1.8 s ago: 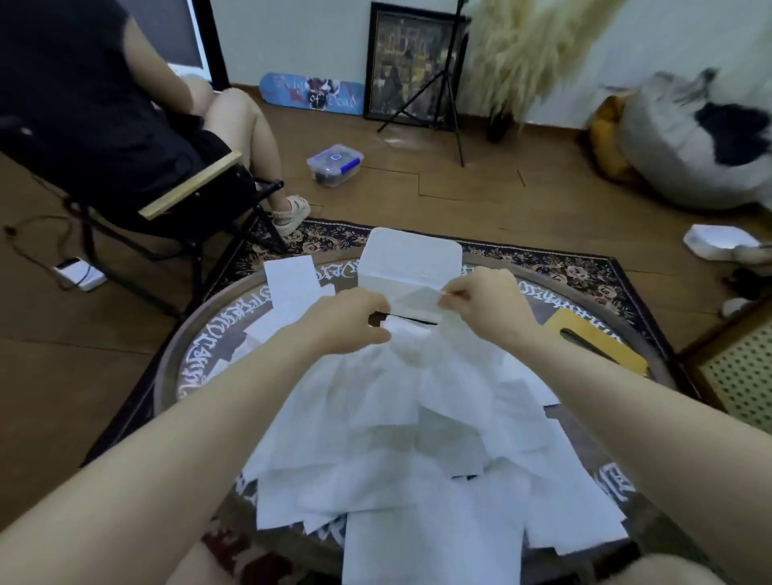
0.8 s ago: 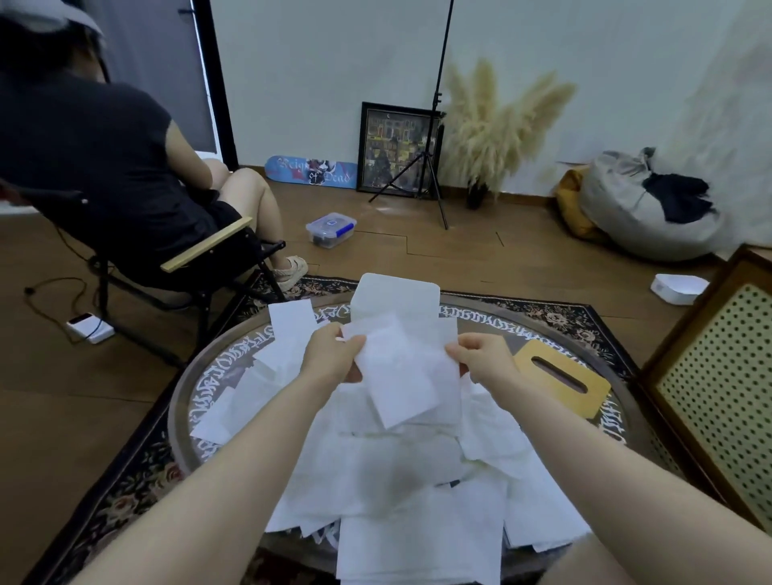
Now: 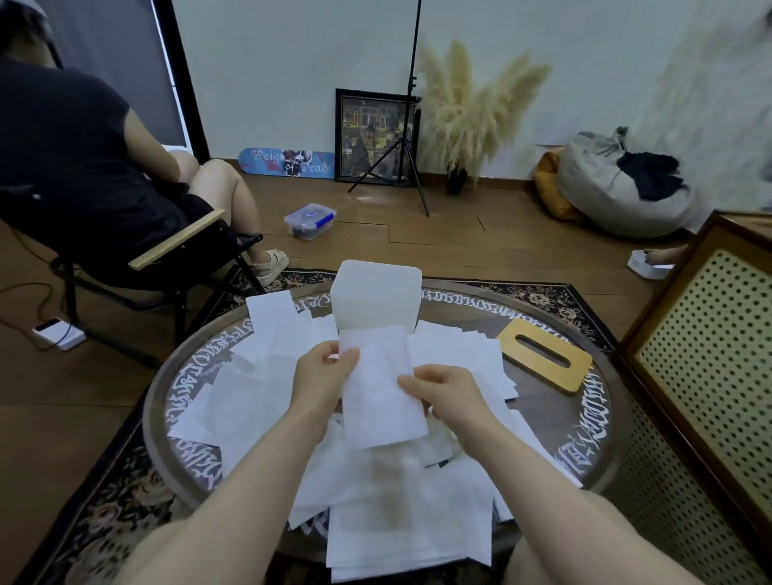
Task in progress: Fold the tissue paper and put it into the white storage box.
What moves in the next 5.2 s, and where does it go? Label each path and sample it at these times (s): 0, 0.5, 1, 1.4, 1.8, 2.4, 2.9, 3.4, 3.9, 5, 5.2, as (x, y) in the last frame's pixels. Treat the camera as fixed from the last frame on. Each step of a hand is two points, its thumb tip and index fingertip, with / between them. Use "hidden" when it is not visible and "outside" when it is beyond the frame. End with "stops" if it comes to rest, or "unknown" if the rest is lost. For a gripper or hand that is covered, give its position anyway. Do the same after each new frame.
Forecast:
white tissue: (381, 388) (346, 382) (343, 384) (343, 382) (351, 380) (353, 383) hidden hidden hidden hidden hidden
white tissue: hidden (417, 378) (417, 378) (414, 379) (431, 362) (398, 378) (392, 374) (383, 377) (354, 366) (362, 373) (361, 373)
left hand: (356, 350)/(359, 350) (329, 374)/(333, 367) (325, 375)/(330, 367) (324, 375)/(329, 366) (331, 374)/(338, 367) (347, 363)/(362, 362) (359, 366)/(377, 362) (357, 367)/(375, 356) (332, 373)/(341, 353) (337, 377)/(348, 359) (337, 377)/(347, 359)
right hand: (402, 381)/(400, 388) (431, 375)/(454, 356) (428, 376)/(446, 343) (426, 385)/(426, 375) (462, 354)/(457, 357) (419, 366)/(414, 357) (409, 366)/(409, 364) (401, 377)/(408, 353) (437, 384)/(434, 357) (457, 365)/(452, 342) (453, 383)/(449, 359)

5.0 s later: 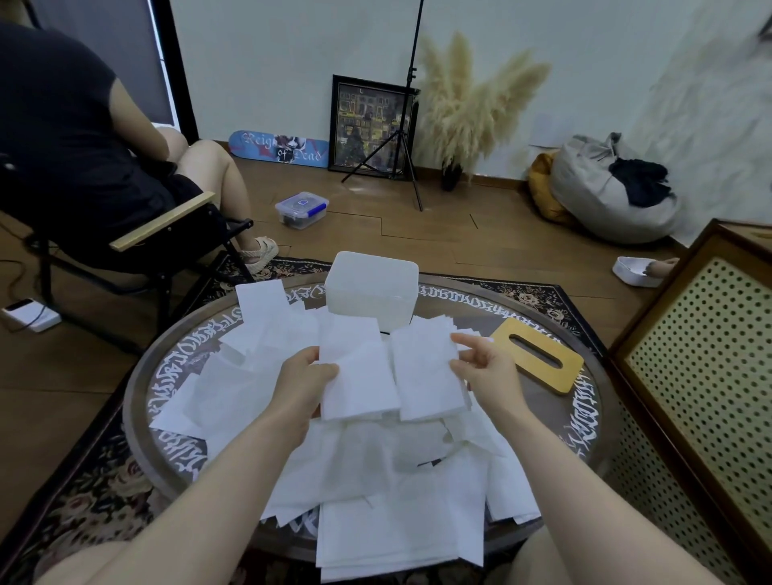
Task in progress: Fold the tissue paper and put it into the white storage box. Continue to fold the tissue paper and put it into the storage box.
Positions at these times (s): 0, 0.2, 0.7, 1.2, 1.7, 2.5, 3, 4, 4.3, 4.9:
white tissue: (428, 369) (428, 384) (428, 384) (428, 376) (433, 339) (395, 370) (387, 371) (388, 355) (376, 303) (374, 262)
left hand: (333, 372)/(345, 353) (332, 371)/(344, 354) (330, 371)/(342, 353) (330, 372)/(342, 354) (343, 356)/(361, 359) (373, 358)/(375, 349) (361, 351)/(356, 338) (350, 354)/(344, 355) (327, 300)/(339, 294) (336, 258)/(338, 254)
right hand: (454, 363)/(450, 339) (449, 381)/(445, 357) (444, 383)/(445, 361) (451, 369)/(450, 370) (454, 344)/(450, 345) (421, 366)/(415, 364) (412, 403)/(420, 407) (429, 373)/(432, 378) (414, 326)/(412, 324) (405, 287)/(403, 284)

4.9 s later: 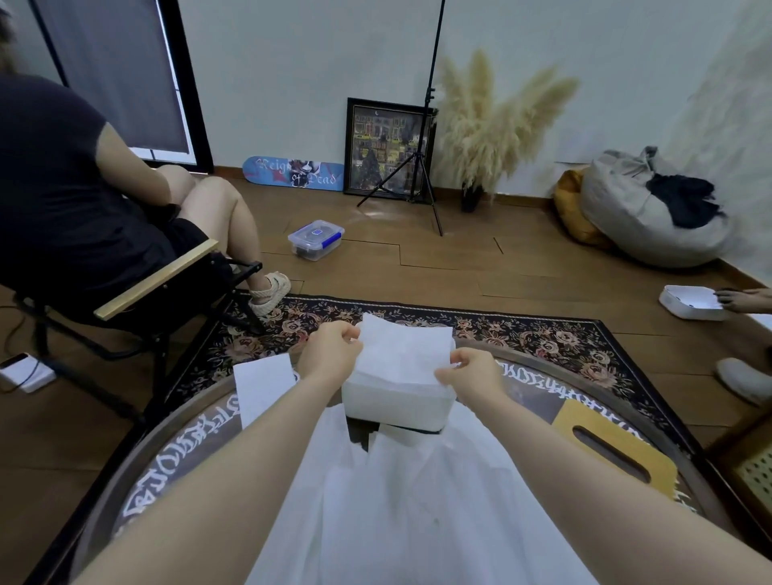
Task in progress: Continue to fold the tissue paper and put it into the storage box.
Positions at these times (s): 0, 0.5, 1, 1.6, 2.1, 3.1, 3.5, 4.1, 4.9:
white storage box: (398, 392) (401, 374) (407, 373) (409, 382) stops
white tissue: (404, 352) (403, 379) (403, 379) hidden hidden hidden hidden hidden hidden
white tissue: hidden hidden hidden (485, 548) (488, 539) outside (386, 571) (366, 568) (379, 583)
white tissue: hidden hidden hidden hidden hidden hidden hidden (461, 501) outside
left hand: (354, 339)/(357, 331) (366, 347)/(365, 352) (379, 383)/(378, 386) (392, 482)/(398, 460) outside/(410, 569) outside/(412, 573) (358, 564)/(371, 561) (334, 557)/(351, 552) (347, 570)/(362, 577)
right hand: (442, 376)/(439, 373) (426, 374)/(429, 367) (447, 388)/(442, 389) (502, 532)/(498, 496) (507, 562)/(518, 536) outside (489, 550)/(492, 522) (500, 522)/(488, 499) outside

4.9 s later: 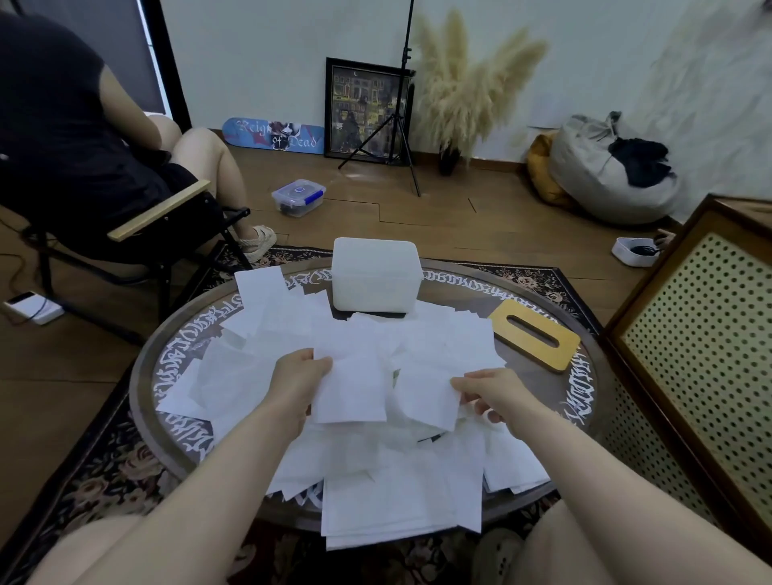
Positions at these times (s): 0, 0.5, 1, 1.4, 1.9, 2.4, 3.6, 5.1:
white tissue: (350, 372) (352, 374) (353, 370) (362, 373) (361, 383) (354, 373) hidden hidden
white tissue: (428, 392) (449, 358) (403, 365) (421, 374) (423, 363) (397, 365) (392, 362) (359, 360)
left hand: (328, 365)/(338, 363) (330, 367)/(340, 367) (348, 360)/(361, 360) (349, 363)/(363, 356) (341, 376)/(356, 365) (359, 354)/(369, 348) (372, 366)/(375, 348) (341, 368)/(350, 352)
right hand: (454, 385)/(459, 386) (473, 360)/(471, 355) (429, 362)/(431, 365) (444, 370)/(440, 361) (445, 359)/(443, 355) (420, 356)/(416, 355) (427, 355)/(428, 354) (478, 346)/(486, 368)

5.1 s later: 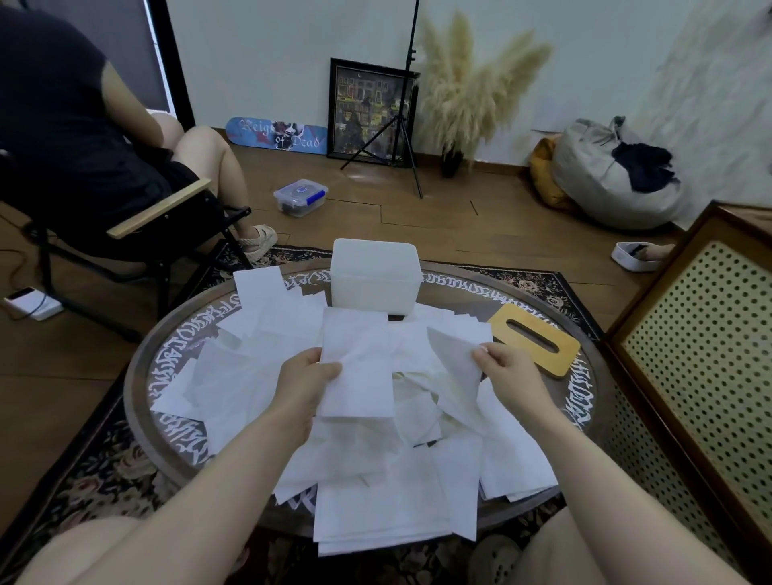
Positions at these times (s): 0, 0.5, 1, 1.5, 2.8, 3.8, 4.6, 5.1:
white tissue: (356, 363) (347, 349) hidden hidden hidden hidden hidden hidden
white tissue: (458, 376) (406, 375) (395, 387) (382, 366) (380, 411) (380, 366) (378, 307) (375, 249)
left hand: (337, 371)/(346, 355) (331, 356)/(346, 351) (374, 370)/(373, 351) (348, 346)/(363, 344) (369, 397)/(376, 385) (343, 373)/(343, 370) (331, 307)/(337, 300) (338, 249)/(347, 240)
right hand: (476, 351)/(484, 373) (437, 328)/(423, 330) (426, 342)/(425, 356) (411, 362)/(413, 370) (413, 385)/(411, 389) (418, 372)/(415, 367) (423, 311)/(420, 306) (417, 261)/(410, 254)

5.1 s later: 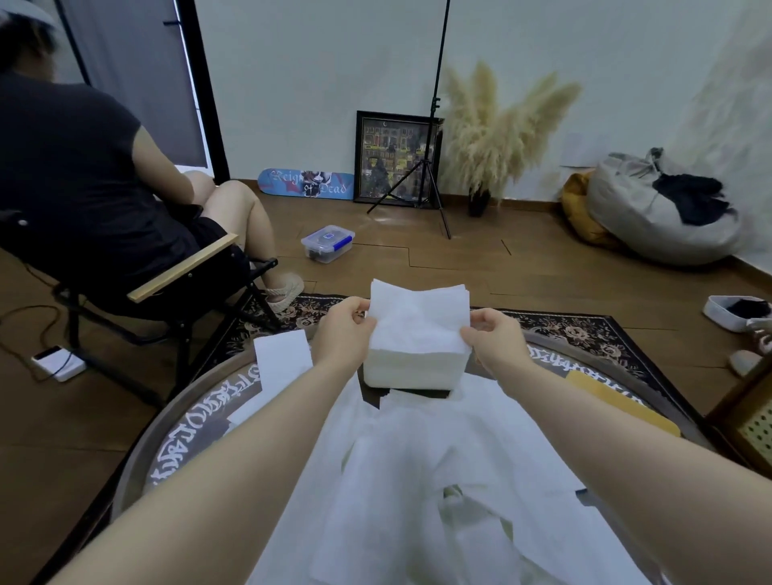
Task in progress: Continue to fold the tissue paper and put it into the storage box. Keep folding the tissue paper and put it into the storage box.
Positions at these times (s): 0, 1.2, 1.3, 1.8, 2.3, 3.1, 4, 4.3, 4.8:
white tissue: (417, 318) (416, 347) (416, 347) hidden hidden hidden hidden hidden hidden
white tissue: hidden hidden hidden (476, 553) (476, 553) (517, 575) (415, 515) (420, 521) (423, 528)
left hand: (374, 319)/(383, 307) (388, 335)/(384, 331) (387, 348)/(386, 337) (402, 420)/(405, 400) (436, 569)/(433, 533) (501, 569)/(485, 545) (386, 495)/(392, 496) (392, 497)/(400, 498) (397, 498)/(410, 502)
right hand: (468, 330)/(460, 322) (460, 339)/(446, 331) (456, 357)/(448, 338) (506, 447)/(495, 407) (549, 553)/(542, 503) (523, 527)/(516, 526) outside/(547, 567) outside/(521, 552) outside

